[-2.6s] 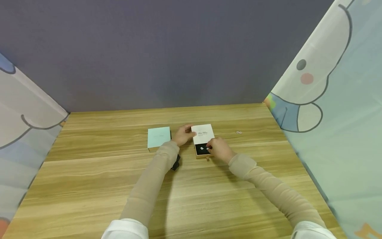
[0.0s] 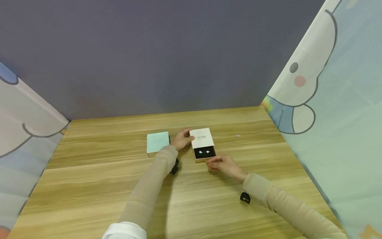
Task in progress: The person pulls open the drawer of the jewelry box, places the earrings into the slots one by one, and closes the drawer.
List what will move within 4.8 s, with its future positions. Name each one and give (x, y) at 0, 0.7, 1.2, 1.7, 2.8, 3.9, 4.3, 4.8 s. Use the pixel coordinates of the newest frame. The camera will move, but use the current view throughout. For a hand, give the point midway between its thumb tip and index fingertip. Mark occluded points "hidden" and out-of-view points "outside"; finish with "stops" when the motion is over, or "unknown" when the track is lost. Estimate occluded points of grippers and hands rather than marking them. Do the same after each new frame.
right hand: (208, 167) (205, 166) (203, 166) (202, 166) (202, 166) (201, 162) (200, 159) (199, 157)

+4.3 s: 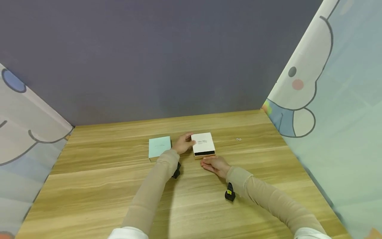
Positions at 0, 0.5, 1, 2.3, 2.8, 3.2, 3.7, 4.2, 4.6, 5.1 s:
left hand: (194, 138) (194, 138) (194, 138) (187, 149) (153, 160) (143, 151) (147, 141) (151, 141) stops
right hand: (202, 163) (201, 160) (201, 159) (202, 165) (192, 174) (177, 170) (161, 164) (158, 163) stops

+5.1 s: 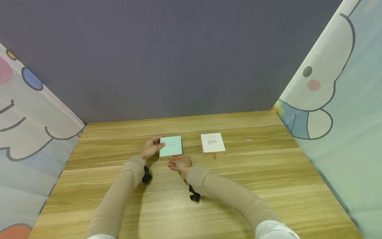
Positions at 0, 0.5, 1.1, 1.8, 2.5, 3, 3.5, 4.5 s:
right hand: (167, 162) (167, 163) (167, 165) (168, 171) (167, 173) (173, 176) (207, 156) (255, 138)

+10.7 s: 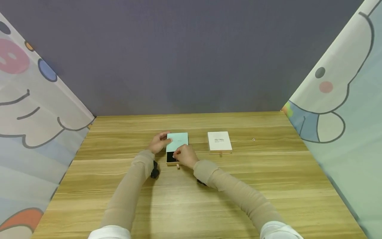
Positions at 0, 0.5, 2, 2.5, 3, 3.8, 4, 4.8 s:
right hand: (171, 159) (172, 158) (171, 159) (171, 159) (174, 156) (202, 156) (214, 152) (257, 138)

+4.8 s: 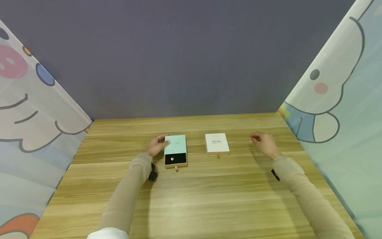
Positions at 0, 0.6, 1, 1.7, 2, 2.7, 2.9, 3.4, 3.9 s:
small silver earring: (251, 140) (251, 140) (250, 140) (250, 140) (249, 139) (249, 140) (250, 139) (249, 137) (244, 134)
right hand: (253, 138) (255, 139) (253, 141) (252, 140) (252, 141) (253, 141) (253, 141) (251, 137) (246, 135)

